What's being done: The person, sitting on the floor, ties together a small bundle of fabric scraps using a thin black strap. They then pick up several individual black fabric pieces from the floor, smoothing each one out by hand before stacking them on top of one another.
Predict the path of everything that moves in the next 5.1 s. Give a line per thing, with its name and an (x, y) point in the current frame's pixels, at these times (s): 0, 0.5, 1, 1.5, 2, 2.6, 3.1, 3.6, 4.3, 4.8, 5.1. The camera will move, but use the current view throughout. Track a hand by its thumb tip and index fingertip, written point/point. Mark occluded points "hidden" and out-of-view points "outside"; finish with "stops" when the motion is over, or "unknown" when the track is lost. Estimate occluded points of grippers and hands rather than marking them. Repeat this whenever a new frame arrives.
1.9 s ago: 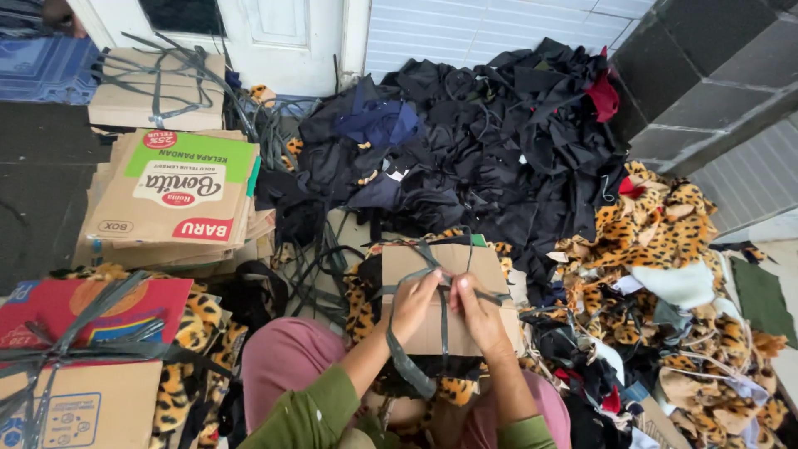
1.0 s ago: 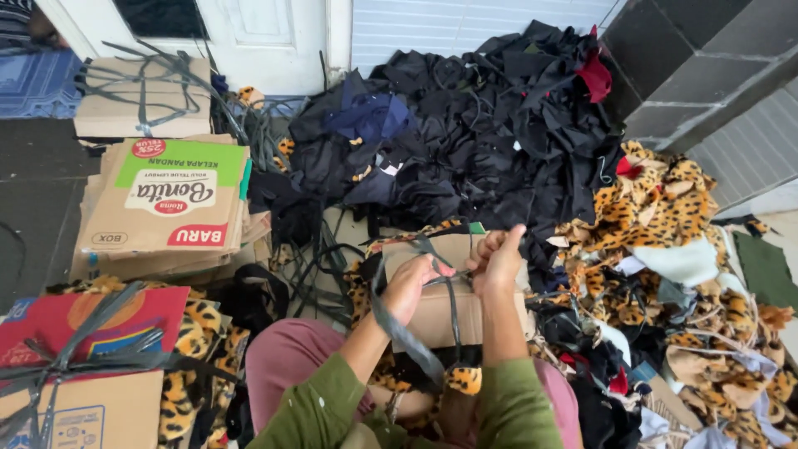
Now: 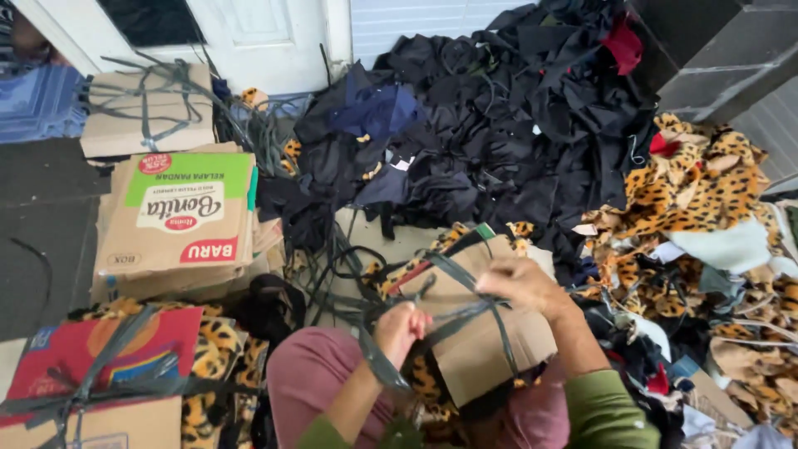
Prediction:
left hand: (409, 304)/(410, 329) (456, 314)/(440, 271) (486, 293)/(483, 275) (479, 303)/(488, 306) (474, 312)/(474, 313) (477, 320)/(475, 325) (471, 309)/(470, 315) (477, 314)/(478, 320) (473, 307)/(468, 317) (475, 306)/(470, 313) (486, 312)/(482, 306)
right hand: (478, 284)/(479, 284) (502, 257)/(504, 260) (480, 297)/(484, 291) (530, 240)/(521, 270) (511, 248)/(501, 271) (485, 297)/(480, 290) (478, 313)/(481, 306) (493, 319)/(495, 304) (551, 302)/(547, 297) (499, 311)/(507, 312) (495, 318)/(489, 318)

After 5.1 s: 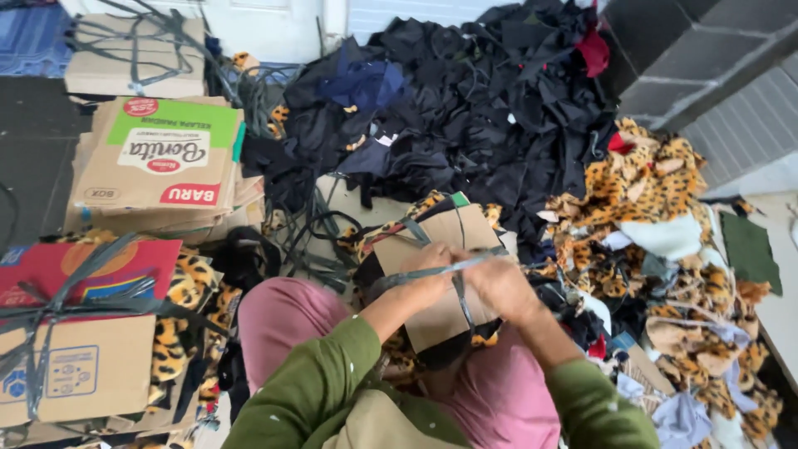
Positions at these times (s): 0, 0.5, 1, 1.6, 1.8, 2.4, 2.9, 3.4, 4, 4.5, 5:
cardboard-covered bundle of fabric scraps: (439, 277) (446, 274) (447, 277) (450, 277) (445, 277) (443, 275) (449, 276) (438, 269) (442, 268) (360, 183) (302, 193)
thin black strap: (456, 266) (452, 257) (454, 256) (461, 265) (458, 262) (461, 259) (461, 268) (440, 259) (440, 267) (354, 185) (298, 189)
left hand: (453, 265)/(450, 260) (450, 268)/(445, 265) (451, 266)/(445, 263) (460, 264)/(450, 252) (461, 269)/(453, 257) (459, 265)/(456, 263) (445, 278)/(442, 272) (382, 269)/(371, 282) (377, 269)/(385, 271) (255, 197)/(271, 192) (276, 181)/(252, 167)
right hand: (460, 267)/(455, 268) (454, 251)/(455, 252) (457, 248)/(464, 248) (466, 273)/(461, 278) (464, 257)/(462, 264) (459, 255)/(459, 263) (477, 262)/(476, 258) (461, 248)/(478, 215) (479, 255)/(494, 244) (416, 176)/(437, 149) (335, 193)/(353, 158)

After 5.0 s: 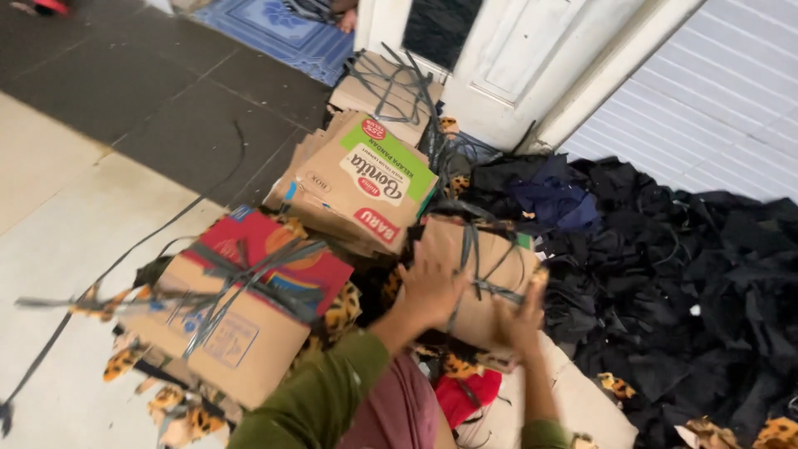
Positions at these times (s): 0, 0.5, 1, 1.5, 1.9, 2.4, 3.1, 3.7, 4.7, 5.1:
cardboard-covered bundle of fabric scraps: (474, 284) (469, 264) (449, 267) stops
thin black strap: (476, 282) (476, 269) (459, 272) stops
thin black strap: hidden hidden hidden hidden hidden hidden outside outside (529, 377) (538, 398)
left hand: (471, 271)/(450, 242) (465, 284)/(461, 250) (478, 437)/(463, 410) outside outside outside (463, 444)/(472, 429) (450, 434)/(456, 436) (458, 421)/(454, 397) (435, 427)/(424, 433)
right hand: (496, 296)/(535, 277) (466, 292)/(476, 267) (464, 444)/outside outside outside outside outside outside outside (509, 431)/(521, 401)

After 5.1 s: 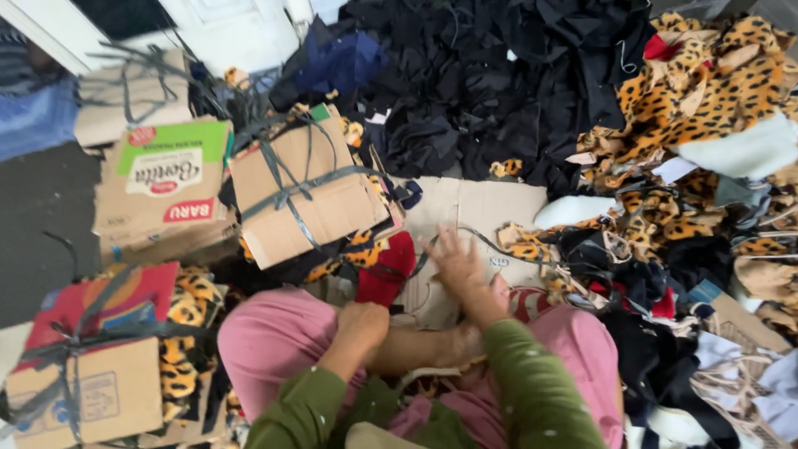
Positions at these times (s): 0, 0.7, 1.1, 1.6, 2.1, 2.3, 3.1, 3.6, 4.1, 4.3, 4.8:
cardboard piece with blue stripe: (736, 318) (736, 318) (736, 318) (736, 318) (732, 337) outside (506, 232) (452, 246) (447, 242) (446, 245) (447, 251)
left hand: (378, 316)/(377, 327) (378, 316)/(376, 330) (411, 323)/(397, 333) outside/(724, 435) (670, 422)/(676, 393) (653, 381)/(660, 367) (404, 280)/(407, 268) (427, 300)/(416, 276) (395, 300)/(393, 275) (394, 305)/(393, 275) (414, 303)/(422, 272)
right hand: (433, 272)/(427, 244) (389, 332)/(407, 331) (400, 338)/(409, 338) (643, 421)/(651, 406) (748, 419)/(762, 424) outside (576, 275)/(577, 267) (434, 295)/(435, 265) (423, 283)/(427, 257) (420, 289)/(426, 263) (421, 304)/(425, 273)

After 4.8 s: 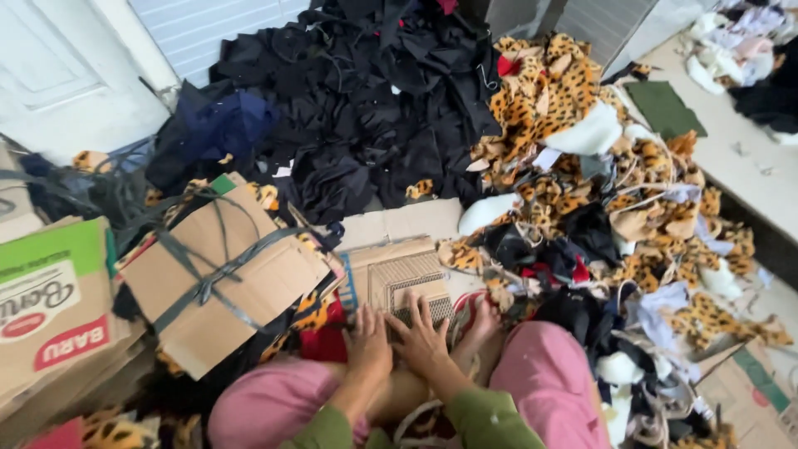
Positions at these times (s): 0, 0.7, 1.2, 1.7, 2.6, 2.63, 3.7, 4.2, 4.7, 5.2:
cardboard piece with blue stripe: (397, 284) (394, 271) (389, 271) (389, 273) (399, 285) (401, 286) (422, 294) stops
clump of black fabric scraps: hidden hidden (410, 153) (410, 153) (447, 166) (463, 163) (636, 360) stops
left hand: (381, 346)/(378, 313) (379, 319)/(383, 303) (385, 295)/(389, 281) (402, 303)/(396, 271) (380, 298)/(386, 276) (379, 299)/(385, 279) (398, 343)/(387, 330) (437, 354)/(428, 355) (439, 371)/(415, 393) (421, 384)/(401, 399)
right hand: (389, 346)/(383, 313) (384, 326)/(388, 296) (389, 321)/(395, 294) (436, 193)/(457, 177) (485, 176)/(502, 163) (490, 186)/(512, 170) (420, 362)/(417, 337) (428, 391)/(427, 387) (411, 380)/(422, 385) (399, 372)/(404, 367)

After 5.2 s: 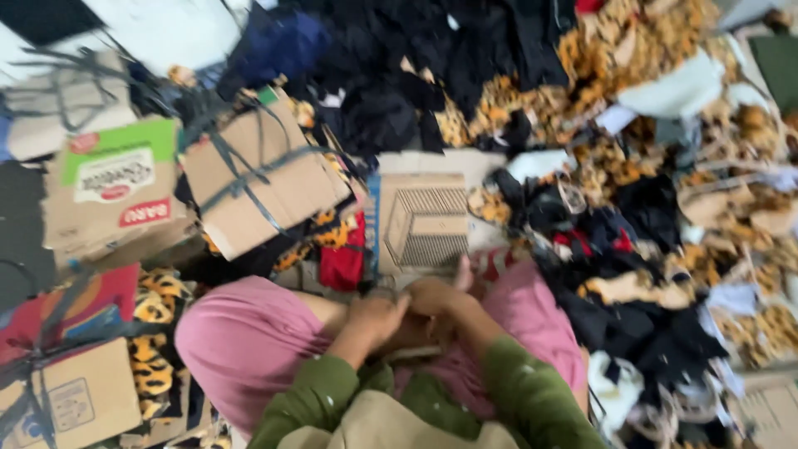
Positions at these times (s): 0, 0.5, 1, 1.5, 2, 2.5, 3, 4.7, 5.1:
clump of black fabric scraps: (636, 324) (636, 324) (636, 324) (633, 292) (630, 323) (615, 328) (641, 335) stops
small black fabric piece: hidden hidden hidden hidden (484, 311) (446, 277) (405, 250) (455, 177) (433, 206)
leopard-print fabric strip: (636, 289) (636, 289) (636, 289) (636, 289) (576, 298) (568, 292) (618, 284) (551, 289) (551, 289)
left hand: (407, 291)/(392, 306) (402, 300)/(387, 302) (485, 270)/(476, 263) (493, 281)/(492, 253) (471, 312)/(467, 307) (427, 277)/(427, 272) (381, 254)/(375, 256) (387, 287)/(388, 283) (380, 314)/(382, 316)
right hand: (402, 290)/(410, 290) (487, 246)/(494, 229) (479, 279)/(478, 261) (600, 322)/(615, 316) (447, 371)/(446, 360) (664, 318)/(659, 306) (536, 298)/(536, 284) (463, 202)/(468, 202) (404, 268)/(409, 260)

